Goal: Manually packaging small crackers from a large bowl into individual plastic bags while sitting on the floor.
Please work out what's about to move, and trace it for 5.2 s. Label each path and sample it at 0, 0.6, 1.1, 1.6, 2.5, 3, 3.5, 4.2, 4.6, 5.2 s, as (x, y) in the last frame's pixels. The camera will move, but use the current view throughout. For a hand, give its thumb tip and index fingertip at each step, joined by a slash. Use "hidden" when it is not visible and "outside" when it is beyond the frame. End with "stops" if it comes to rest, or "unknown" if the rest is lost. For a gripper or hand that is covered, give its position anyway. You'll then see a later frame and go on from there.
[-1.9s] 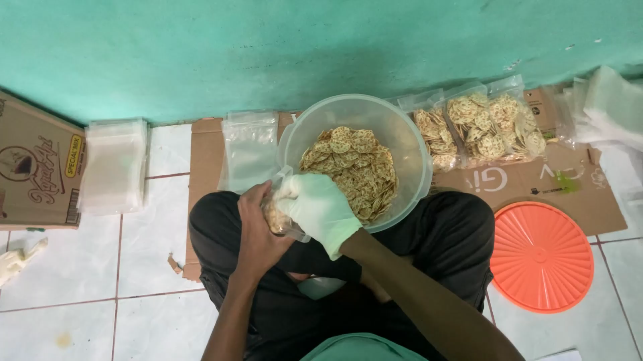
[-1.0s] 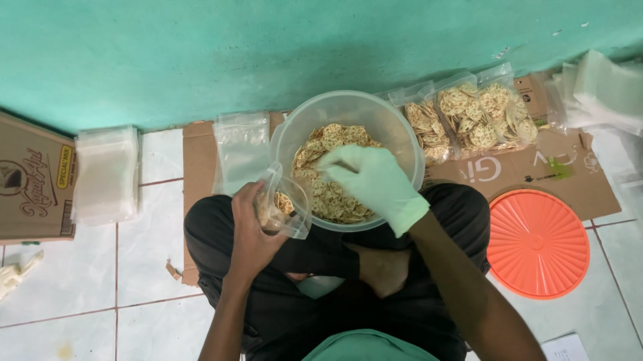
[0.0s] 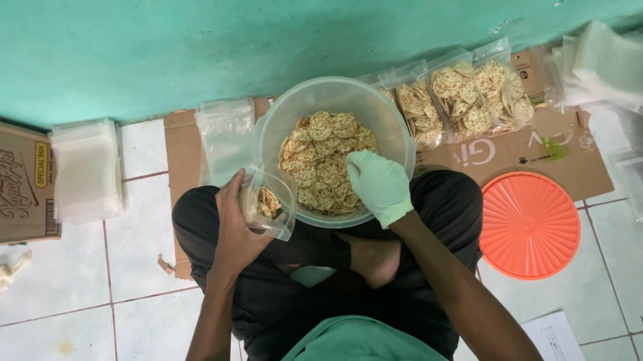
right hand: (345, 166)/(349, 157) (348, 165)/(348, 158) (349, 166)/(351, 159) (345, 172)/(347, 165) (347, 167)/(353, 161) (348, 165)/(352, 163) (342, 168)/(347, 166) (310, 176)/(293, 161) (305, 164)/(296, 160) (345, 180)/(346, 171)

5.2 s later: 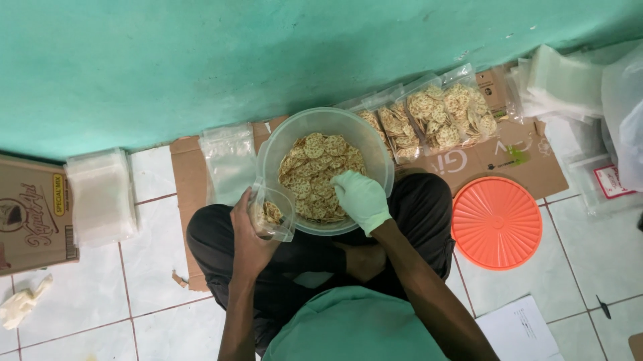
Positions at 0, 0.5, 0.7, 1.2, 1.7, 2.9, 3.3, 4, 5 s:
clear plastic zip bag with crackers: (271, 213) (272, 214) (272, 215) (271, 215) (271, 214) (272, 210) (267, 212) (263, 214) (262, 225)
right hand: (334, 189)/(335, 182) (337, 185)/(337, 176) (337, 185)/(336, 177) (337, 184)/(337, 178) (337, 183)/(338, 177) (345, 178)/(345, 177) (337, 184)/(338, 181) (330, 189)/(327, 180) (275, 218)/(266, 212)

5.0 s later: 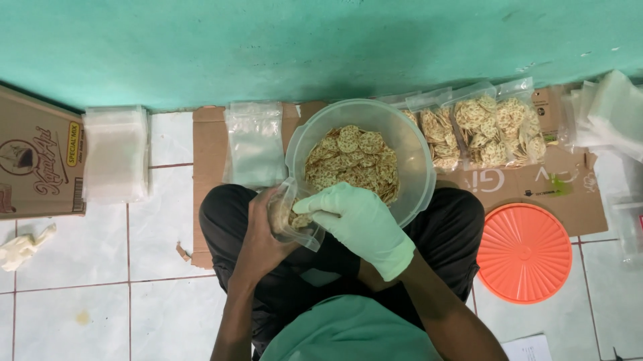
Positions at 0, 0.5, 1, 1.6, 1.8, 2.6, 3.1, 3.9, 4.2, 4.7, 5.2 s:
right hand: (313, 215)/(305, 207) (294, 232)/(298, 228) (375, 178)/(369, 167) (379, 210)/(368, 189) (380, 209)/(363, 188) (358, 192)/(357, 192) (339, 192)/(330, 175) (376, 208)/(364, 186) (378, 213)/(364, 196) (373, 216)/(349, 206) (362, 220)/(353, 213)

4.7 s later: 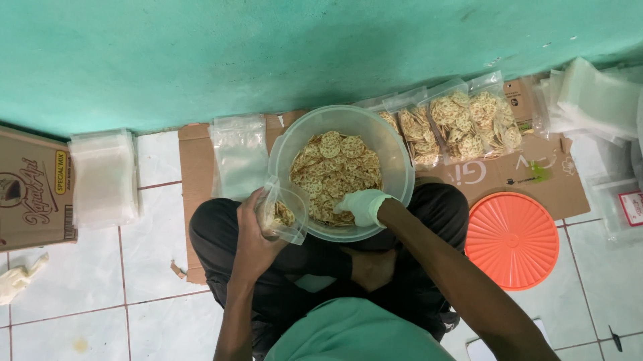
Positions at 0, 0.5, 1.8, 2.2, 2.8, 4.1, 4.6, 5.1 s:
clear plastic zip bag with crackers: (282, 214) (282, 214) (283, 220) (281, 219) (283, 227) (280, 216) stops
small handful of round crackers: hidden (344, 214) (286, 213) hidden hidden hidden hidden hidden
left hand: (298, 228)/(262, 185) (300, 229)/(263, 186) (306, 241)/(268, 194) (300, 238)/(268, 191) (304, 236)/(278, 196) (299, 234)/(265, 186) stops
right hand: (360, 216)/(337, 209) (350, 222)/(341, 216) (301, 219)/(291, 206) (301, 213)/(288, 201) (296, 216)/(287, 206) (366, 205)/(345, 186) (367, 202)/(338, 187) (362, 208)/(346, 205)

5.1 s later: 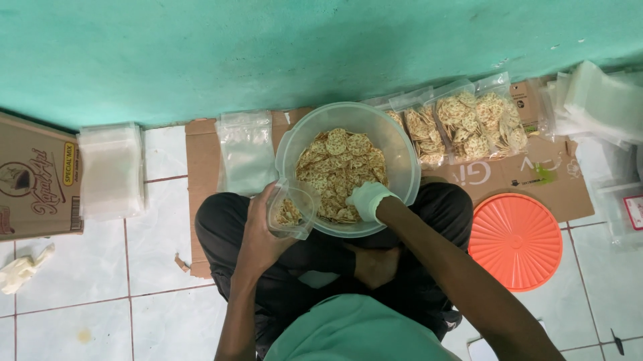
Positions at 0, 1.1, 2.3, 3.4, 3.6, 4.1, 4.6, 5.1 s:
small handful of round crackers: hidden (352, 207) (312, 188) hidden hidden hidden hidden hidden
right hand: (369, 206)/(353, 203) (359, 207)/(364, 211) (317, 182)/(308, 175) (278, 212)/(281, 202) (278, 212)/(281, 202) (350, 193)/(349, 189) (371, 183)/(356, 169) (372, 188)/(348, 170)

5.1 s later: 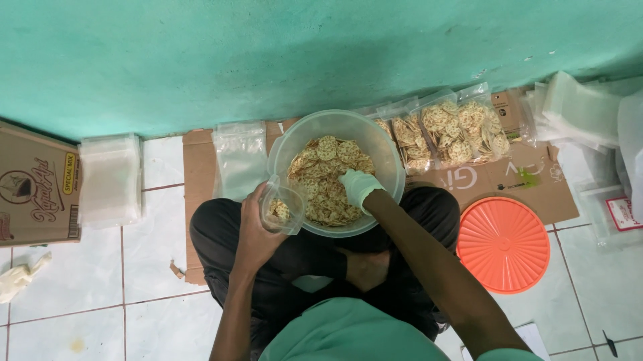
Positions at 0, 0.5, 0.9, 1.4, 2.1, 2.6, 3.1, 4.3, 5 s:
clear plastic zip bag with crackers: (281, 209) (281, 200) (277, 199) (276, 199) (274, 203) (268, 206) (268, 208) (280, 200) (279, 203)
small handful of round crackers: hidden hidden hidden (342, 181) (281, 199) (274, 202) hidden hidden hidden
left hand: (299, 225)/(267, 181) (299, 219)/(268, 172) (297, 216)/(262, 166) (295, 216)/(263, 169) (298, 221)/(265, 175) stops
right hand: (361, 192)/(338, 176) (357, 195)/(342, 186) (354, 193)/(349, 188) (338, 186)/(340, 177) (288, 198)/(283, 183) (265, 209)/(269, 202) (265, 213)/(270, 207) (310, 169)/(308, 170) (356, 169)/(362, 161)

